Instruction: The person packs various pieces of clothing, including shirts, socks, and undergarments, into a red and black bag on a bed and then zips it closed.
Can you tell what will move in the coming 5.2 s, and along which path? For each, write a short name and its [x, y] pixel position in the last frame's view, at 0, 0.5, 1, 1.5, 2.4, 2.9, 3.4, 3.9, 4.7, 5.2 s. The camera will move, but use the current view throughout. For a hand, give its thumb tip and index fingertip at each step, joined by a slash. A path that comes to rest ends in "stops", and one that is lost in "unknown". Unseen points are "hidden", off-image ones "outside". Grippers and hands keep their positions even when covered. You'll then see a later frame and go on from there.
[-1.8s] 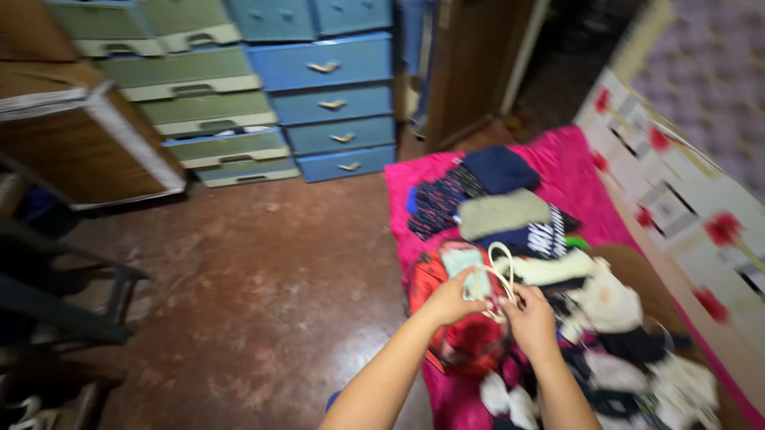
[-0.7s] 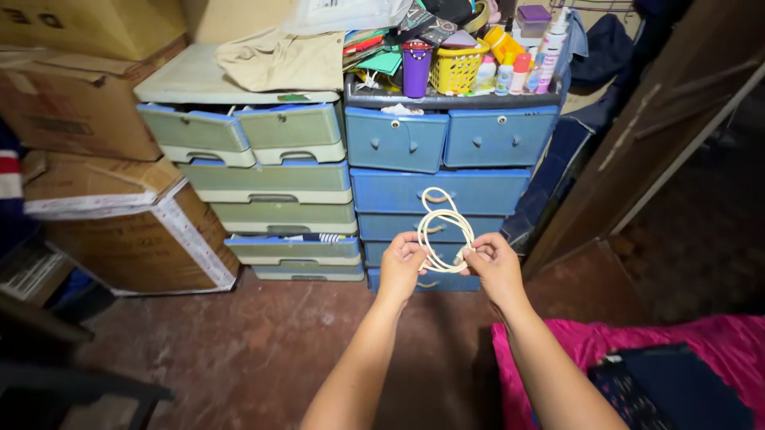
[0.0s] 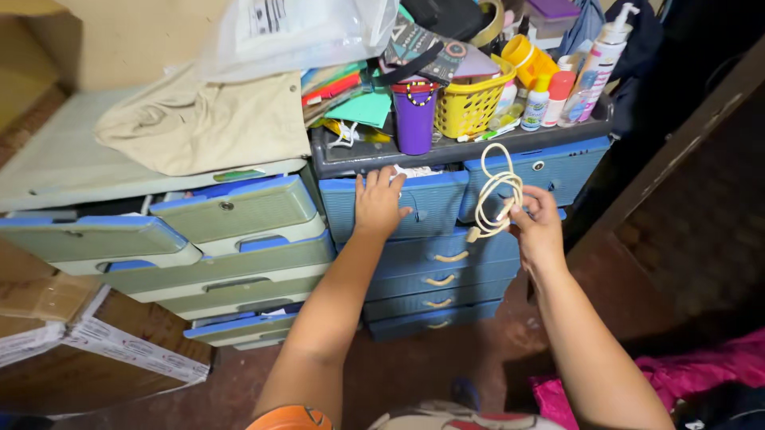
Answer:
coiled white cable: [497, 197] [426, 208] [434, 211] [453, 192] outside [497, 7] [540, 2] hidden hidden hidden
small blue plastic drawer: [397, 205] [400, 213] [398, 229] [396, 223] [396, 188] [403, 191] [403, 191] [403, 191] hidden hidden
left hand: [409, 212]/[404, 178] [411, 209]/[404, 184] [416, 230]/[380, 180] [412, 221]/[379, 203] [430, 183]/[412, 147] [435, 173]/[417, 139] [514, 192]/[509, 153] outside unknown
right hand: [514, 207]/[520, 193] [442, 192]/[439, 190] [461, 197]/[457, 192] [472, 188]/[464, 188] outside [510, 26]/[516, 8] [572, 161]/[583, 140] outside unknown

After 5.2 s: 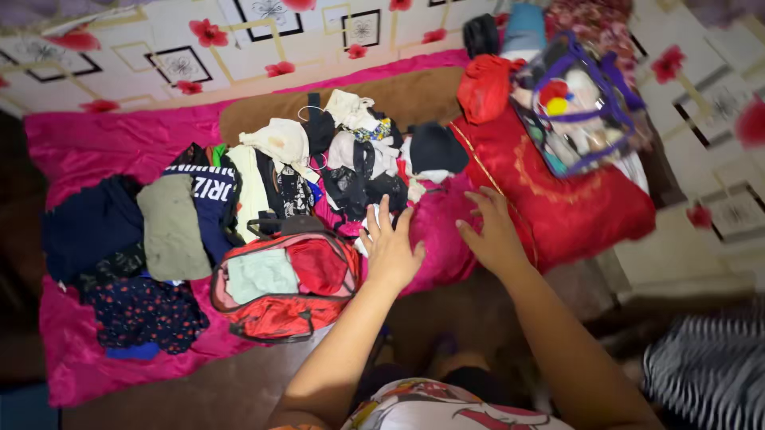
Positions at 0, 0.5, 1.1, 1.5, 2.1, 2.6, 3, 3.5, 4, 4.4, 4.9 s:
red and black bag: [285, 284] [285, 284] [285, 284] [285, 284] [285, 284] [285, 284] [285, 284] [285, 284] [285, 284] [229, 303] [211, 322]
small white sock: [367, 233] [367, 233] [357, 216] [347, 212] [364, 225] [379, 224] [371, 221] [367, 218] [371, 179] [273, 258] hidden
folded white sock: [380, 213] [380, 213] [368, 189] [362, 178] [370, 132] [376, 202] [368, 205] [361, 207] [352, 174] [256, 249] hidden
pastel pink and green sock: [416, 191] [416, 191] [416, 191] [416, 191] [416, 191] [416, 191] [416, 191] [413, 157] [356, 153] [276, 217] [267, 352]
left hand: [422, 249]/[408, 208] [382, 217]/[359, 206] [371, 221]/[352, 219] [357, 213]/[352, 209] [363, 230]/[358, 221] [376, 212]/[374, 216] [367, 211]/[362, 211] [369, 212]/[351, 225] [359, 178]/[345, 181] [272, 303]/[260, 311] [236, 366]/[180, 373]
right hand: [460, 224]/[468, 193] [430, 163]/[419, 150] [384, 202]/[366, 194] [384, 172]/[376, 162] [371, 148]/[379, 130] [384, 196]/[381, 193] [390, 171]/[383, 147] [406, 148]/[403, 138] [363, 169]/[340, 154] [269, 248]/[256, 227] [248, 350]/[245, 353]

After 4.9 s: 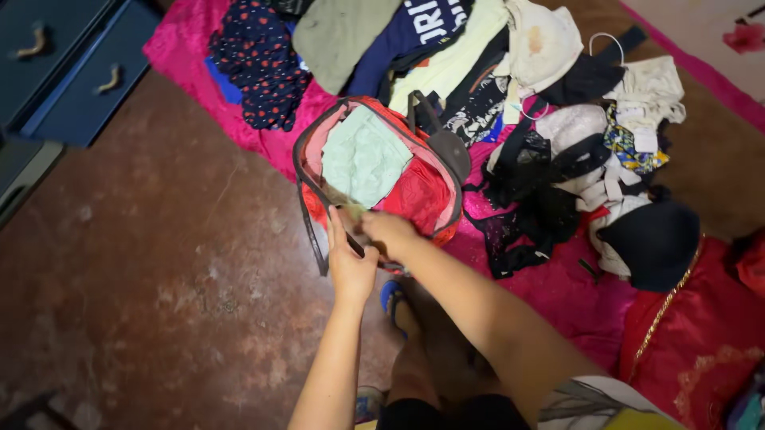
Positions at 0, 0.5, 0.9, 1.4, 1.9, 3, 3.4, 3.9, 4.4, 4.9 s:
red and black bag: [378, 179] [394, 170] [412, 174] [412, 174] [412, 174] [412, 174] [387, 173] [366, 179] [373, 186] [376, 188]
black lace bra bundle with cream lining: [521, 161] [521, 161] [547, 159] [581, 217] [667, 245] [664, 191] [551, 145] [388, 213] [396, 208] [404, 208]
left hand: [372, 245]/[329, 202] [437, 195]/[416, 161] [497, 214]/[481, 176] [565, 258]/[548, 229] [624, 242]/[620, 234] [643, 200]/[636, 185] [448, 195]/[448, 186] [351, 239]/[343, 233] [393, 223]/[399, 199] [412, 222]/[403, 191]
right hand: [365, 220]/[357, 215] [503, 206]/[504, 196] [560, 157]/[588, 137] [601, 231]/[619, 221] [708, 243]/[723, 226] [698, 177]/[651, 175] [567, 150]/[574, 117] [399, 216]/[404, 213] [421, 221]/[432, 211] [488, 236]/[499, 220]

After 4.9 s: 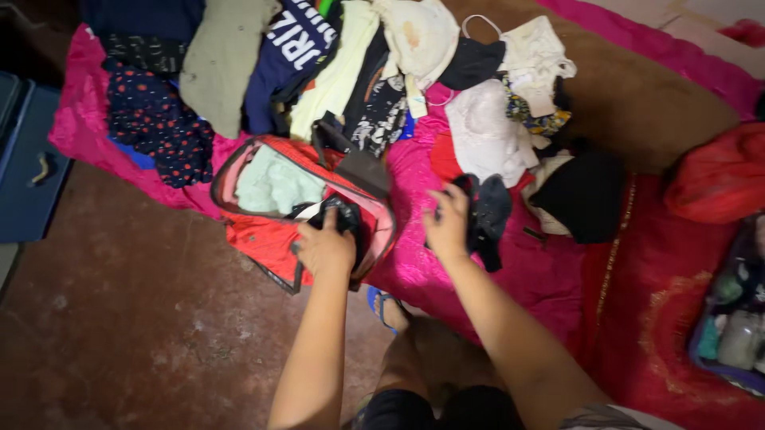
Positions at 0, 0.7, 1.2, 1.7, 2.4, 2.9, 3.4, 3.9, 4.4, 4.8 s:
red and black bag: [305, 213] [348, 228] [348, 228] [348, 228] [348, 228] [345, 213] [320, 224] [293, 235] [306, 231] [306, 222]
black lace bra bundle with cream lining: [335, 221] [372, 241] [372, 241] [372, 241] [372, 241] [372, 241] [372, 241] [372, 241] [331, 253] [326, 245]
black wide-band undergarment: [469, 205] [475, 208] [696, 222] [739, 134] [687, 163] [515, 188] [261, 223] [295, 291] hidden hidden
black panties: [493, 215] [493, 215] [493, 215] [493, 215] [493, 215] [493, 215] [493, 215] [493, 215] [493, 215] [469, 224]
left hand: [348, 230]/[330, 206] [460, 255]/[440, 236] [609, 244]/[555, 173] [587, 216]/[573, 192] [715, 193]/[728, 135] [431, 240]/[416, 225] [335, 277]/[309, 266] [297, 312]/[248, 294] [333, 272]/[299, 242] [356, 288]/[329, 257]
right hand: [428, 212]/[430, 193] [489, 214]/[489, 201] [669, 222]/[637, 204] outside [585, 204]/[568, 148] [521, 184]/[511, 163] [320, 233]/[303, 181] [304, 296]/[314, 291] [398, 245]/[392, 232] [447, 242]/[452, 222]

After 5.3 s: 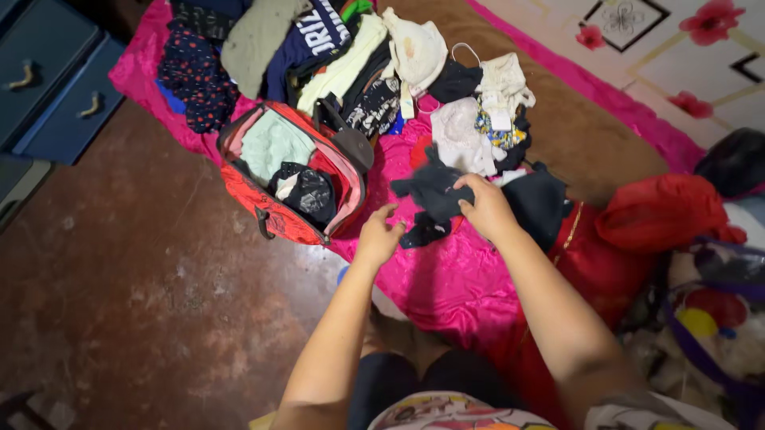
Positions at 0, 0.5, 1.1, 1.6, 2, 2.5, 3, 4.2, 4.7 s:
red and black bag: [295, 171] [295, 171] [295, 171] [295, 171] [279, 172] [274, 165] [281, 162] stops
black panties: [435, 189] [479, 239] [459, 198] [384, 202] [272, 146] [260, 119] [255, 126] [259, 139] [259, 139]
small black lace underwear: [424, 231] [424, 231] [424, 231] [424, 231] [424, 231] [424, 231] [424, 231] [424, 218] [472, 212]
left hand: [403, 226]/[394, 205] [475, 241]/[477, 212] [405, 188]/[415, 185] [362, 185]/[389, 187] [255, 149]/[260, 137] [273, 133]/[262, 96] [294, 153]/[290, 124] [412, 208]/[420, 209] [370, 197]/[376, 203]
right hand: [459, 204]/[457, 186] [522, 225]/[492, 202] [529, 160]/[525, 146] [392, 185]/[398, 168] [337, 170]/[342, 155] [320, 145]/[308, 116] [375, 207]/[383, 191] [446, 221]/[447, 210] [483, 217]/[478, 211]

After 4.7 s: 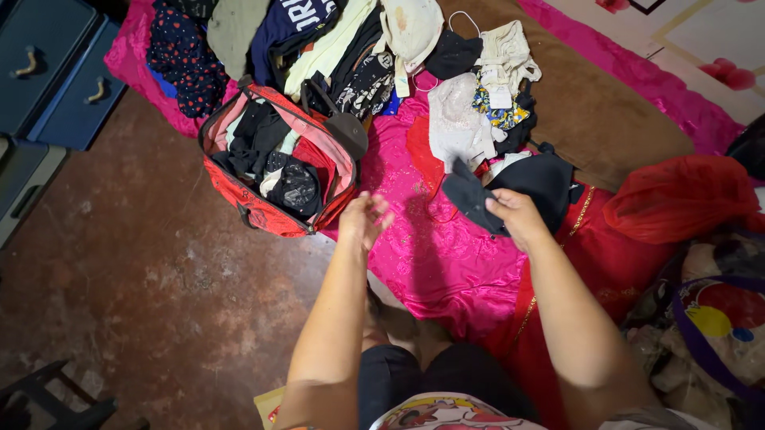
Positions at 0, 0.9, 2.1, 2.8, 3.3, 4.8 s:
small black lace underwear: [473, 198] [441, 205] [444, 155] [405, 139] [313, 177] [305, 169]
left hand: [366, 189]/[373, 195] [431, 211]/[429, 183] [426, 175]/[402, 116] [365, 129]/[374, 137] [325, 182]/[328, 175] [303, 140]/[300, 131]
right hand: [484, 204]/[479, 198] [460, 189]/[455, 191] [439, 139]/[434, 131] [455, 108]/[461, 100] [330, 186]/[334, 162] [428, 140]/[436, 129]

